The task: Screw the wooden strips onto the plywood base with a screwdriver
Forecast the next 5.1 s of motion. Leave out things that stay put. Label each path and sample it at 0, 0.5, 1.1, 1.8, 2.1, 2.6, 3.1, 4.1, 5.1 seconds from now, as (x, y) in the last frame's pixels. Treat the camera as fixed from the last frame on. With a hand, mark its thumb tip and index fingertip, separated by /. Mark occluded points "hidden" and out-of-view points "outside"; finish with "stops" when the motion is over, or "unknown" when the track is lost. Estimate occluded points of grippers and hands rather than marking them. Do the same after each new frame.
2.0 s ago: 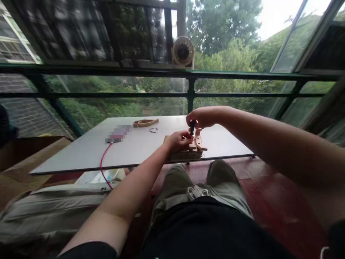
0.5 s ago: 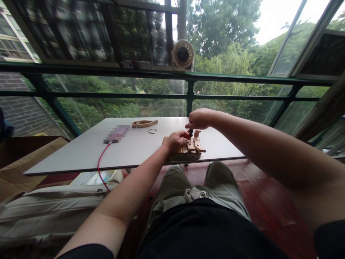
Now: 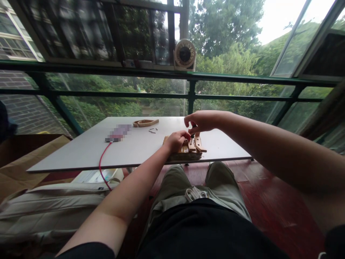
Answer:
black-handled screwdriver: (193, 130) (197, 147) (197, 151) (196, 154) (201, 155) (210, 152) (200, 153) (202, 160) (207, 141)
plywood base with attached strips: (184, 153) (184, 152) (183, 152) (182, 152) (182, 153) (182, 147) (180, 147) (180, 143) (187, 137)
left hand: (185, 140)/(190, 140) (186, 140)/(191, 141) (186, 141)/(192, 140) (188, 143)/(192, 145) (188, 143)/(191, 145) (174, 132)/(179, 129) (168, 144)/(165, 137) (168, 141)/(169, 138) (149, 125)/(148, 122)
right hand: (191, 134)/(187, 127) (190, 141)/(188, 136) (202, 158)/(191, 148) (201, 153)/(195, 150) (204, 150)/(196, 145) (204, 151)/(202, 149) (193, 151)/(191, 144) (195, 155)/(194, 148) (202, 138)/(201, 137)

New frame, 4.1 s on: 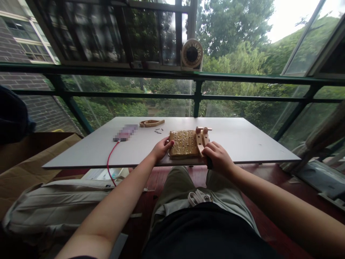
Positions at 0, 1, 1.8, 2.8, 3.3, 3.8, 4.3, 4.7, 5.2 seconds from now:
black-handled screwdriver: (209, 162) (214, 143) (208, 132) (209, 132) (208, 131) (211, 130) (217, 121) stops
plywood base with attached strips: (187, 143) (192, 135) (190, 124) (188, 126) stops
curved wooden strip: hidden (154, 123) (158, 116) (191, 130) stops
left hand: (174, 141)/(175, 138) (156, 125)/(154, 122) (160, 121)/(158, 118) (189, 133)/(192, 128) (189, 133)/(193, 127) (190, 133)/(193, 127) (188, 132)/(193, 124) (166, 133)/(168, 133) (156, 133)/(156, 130)
right hand: (201, 157)/(200, 149) (209, 139)/(208, 138) (204, 131)/(202, 129) (209, 134)/(204, 128) (209, 132)/(204, 127) (208, 134)/(205, 126) (216, 123)/(211, 122) (219, 121)/(214, 121) (219, 121)/(214, 122)

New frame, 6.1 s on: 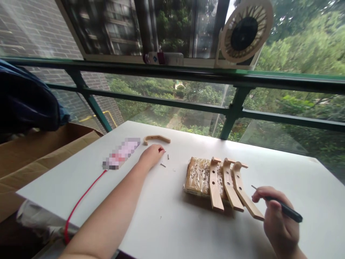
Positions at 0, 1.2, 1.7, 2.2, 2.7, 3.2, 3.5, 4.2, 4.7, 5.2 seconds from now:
black-handled screwdriver: (281, 206) hidden hidden (244, 149) (232, 149) (226, 152) (226, 152) (223, 154) stops
small metal screw: hidden (216, 176) (221, 170) (218, 170) (216, 168) stops
left hand: (164, 151)/(163, 153) (216, 182)/(218, 176) (220, 175)/(223, 171) (215, 173)/(219, 170) (214, 170)/(215, 169) (211, 171)/(212, 169) (210, 172)/(210, 169) (212, 172)/(212, 169) (215, 169)/(216, 168) (215, 169)/(215, 169)

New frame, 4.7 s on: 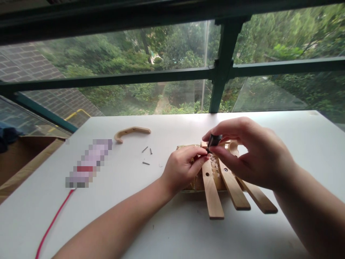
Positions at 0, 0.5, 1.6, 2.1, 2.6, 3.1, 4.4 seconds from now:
black-handled screwdriver: (213, 142) (212, 144) (211, 140) (210, 142) (209, 142) (208, 147) (207, 150)
left hand: (207, 157)/(208, 156) (206, 158)/(208, 157) (203, 161)/(206, 159) (203, 165)/(202, 165) (206, 160)/(204, 157) (206, 158)/(204, 160) (200, 157)/(203, 159)
right hand: (218, 151)/(213, 139) (221, 149)/(207, 137) (216, 146)/(207, 135) (217, 147)/(206, 136) (217, 148)/(206, 139) (219, 149)/(201, 137) (218, 153)/(198, 143)

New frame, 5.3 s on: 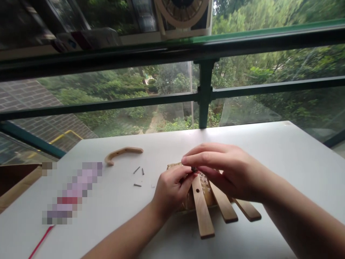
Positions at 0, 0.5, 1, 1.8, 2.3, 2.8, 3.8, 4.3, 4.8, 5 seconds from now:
black-handled screwdriver: (194, 168) (195, 163) (198, 164) (197, 159) (198, 163) (201, 159) (201, 160) (199, 162) stops
right hand: (204, 170)/(184, 163) (197, 168)/(187, 160) (205, 164)/(184, 157) (195, 165)/(191, 152) (201, 162)/(189, 155) (199, 166)/(197, 155) (199, 160)/(197, 155) (210, 160)/(193, 156) (202, 159)/(196, 155) (201, 158)/(195, 155)

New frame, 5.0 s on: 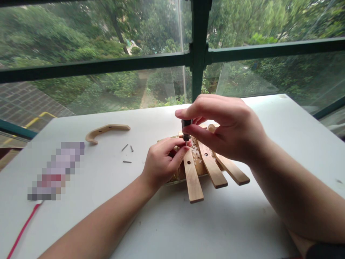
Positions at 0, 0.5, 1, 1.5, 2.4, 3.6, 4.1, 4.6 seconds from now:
black-handled screwdriver: (187, 128) (183, 135) (183, 130) (185, 125) (183, 130) (186, 132) (188, 131) (188, 134)
right hand: (190, 126)/(183, 123) (196, 133)/(178, 131) (189, 134)/(187, 130) (189, 131)/(190, 125) (187, 133)/(170, 123) (195, 134)/(177, 127) (187, 135)/(178, 127) (189, 143)/(172, 128)

